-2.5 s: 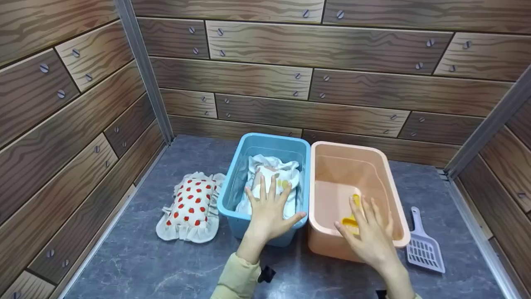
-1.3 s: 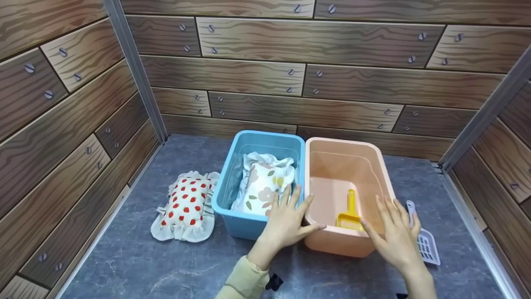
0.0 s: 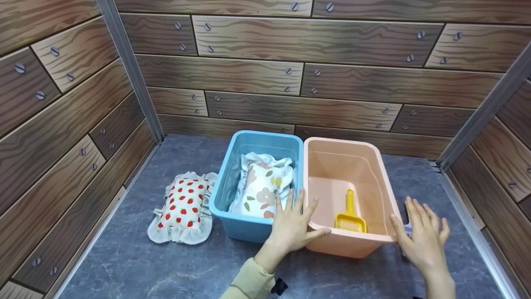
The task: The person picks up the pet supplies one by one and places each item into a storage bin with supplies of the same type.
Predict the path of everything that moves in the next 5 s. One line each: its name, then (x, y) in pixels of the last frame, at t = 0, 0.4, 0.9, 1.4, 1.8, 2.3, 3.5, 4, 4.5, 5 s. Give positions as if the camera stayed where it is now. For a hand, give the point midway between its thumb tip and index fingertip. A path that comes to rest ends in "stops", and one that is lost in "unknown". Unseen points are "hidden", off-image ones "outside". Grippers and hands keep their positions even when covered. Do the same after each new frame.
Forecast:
right hand: (404, 209) (413, 210) (421, 212) (427, 213) (429, 213) (432, 212) (428, 212) (426, 212) (428, 209) (428, 207)

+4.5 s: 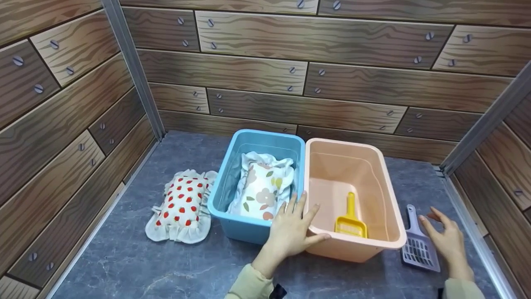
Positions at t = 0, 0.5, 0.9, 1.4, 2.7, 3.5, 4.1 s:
right hand: (431, 215) (431, 212) (430, 211) (427, 211) (422, 209) stops

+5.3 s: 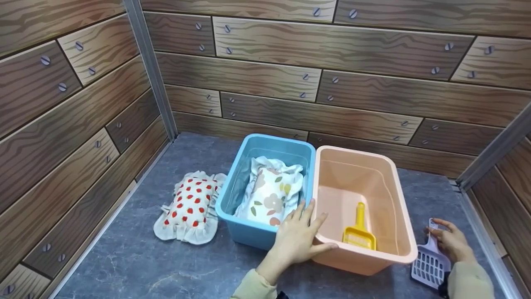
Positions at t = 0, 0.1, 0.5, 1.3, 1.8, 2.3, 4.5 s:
right hand: (436, 227) (435, 227) (433, 226) (440, 228) (443, 227) (448, 224) unknown

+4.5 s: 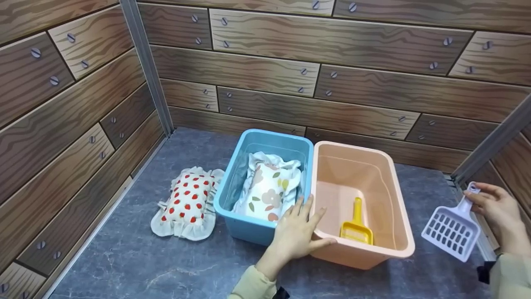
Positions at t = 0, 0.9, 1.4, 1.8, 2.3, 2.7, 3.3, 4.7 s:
lavender slotted litter scoop: hidden (458, 211) (449, 205) (442, 202) (435, 201) (428, 200) (411, 200) (382, 211)

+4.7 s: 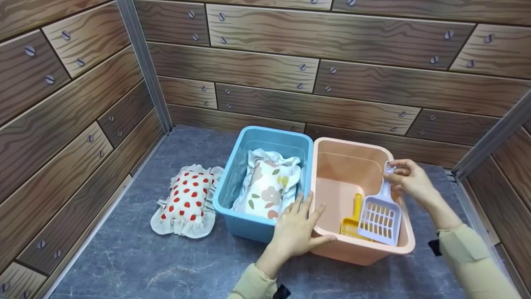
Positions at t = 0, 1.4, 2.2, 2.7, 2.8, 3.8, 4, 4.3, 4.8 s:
lavender slotted litter scoop: (382, 207) (375, 211) (373, 210) (359, 199) (359, 201) (365, 210) (365, 211) (364, 214) (368, 217)
right hand: (389, 174) (381, 180) (379, 177) (377, 182) stops

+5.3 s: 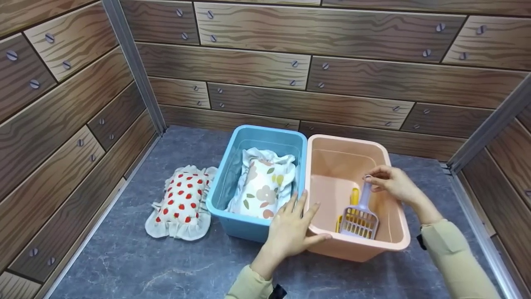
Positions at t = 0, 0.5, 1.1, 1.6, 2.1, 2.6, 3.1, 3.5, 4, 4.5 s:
lavender slotted litter scoop: (361, 213) (361, 215) (360, 219) (357, 219) (343, 208) stops
right hand: (371, 182) (370, 182) (367, 184) (366, 185) (366, 183) (371, 178) (377, 177) (378, 177) (377, 183) (369, 205)

